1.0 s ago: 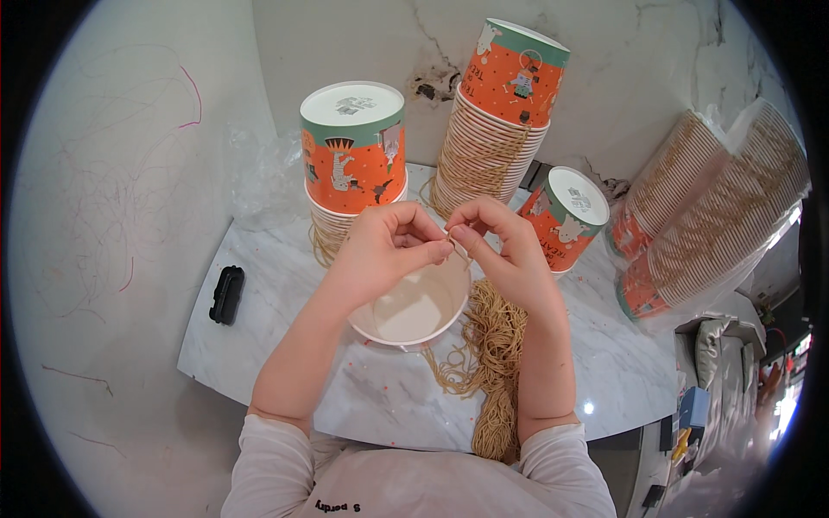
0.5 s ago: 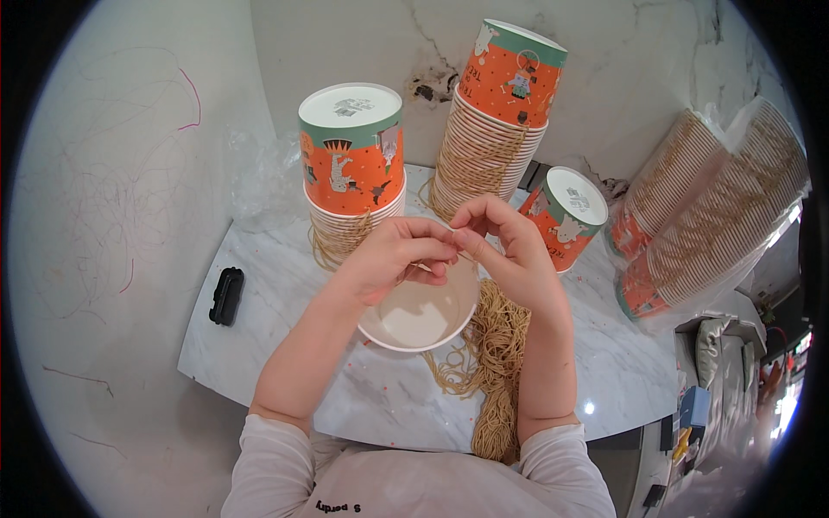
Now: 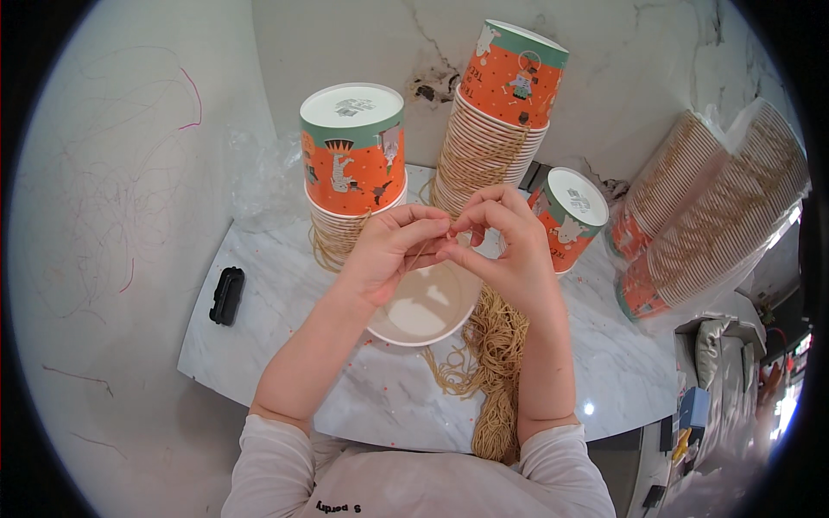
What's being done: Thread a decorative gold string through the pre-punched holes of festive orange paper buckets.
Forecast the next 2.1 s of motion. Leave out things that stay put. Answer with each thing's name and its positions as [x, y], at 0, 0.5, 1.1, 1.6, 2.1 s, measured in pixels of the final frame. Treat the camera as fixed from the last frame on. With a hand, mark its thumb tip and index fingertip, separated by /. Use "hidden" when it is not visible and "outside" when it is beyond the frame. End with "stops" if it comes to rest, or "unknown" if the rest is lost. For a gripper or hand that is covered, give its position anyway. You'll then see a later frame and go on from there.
right hand: [452, 247]/[464, 228] [460, 231]/[466, 222] [465, 236]/[468, 228] [461, 219]/[462, 217] [458, 240]/[461, 233]

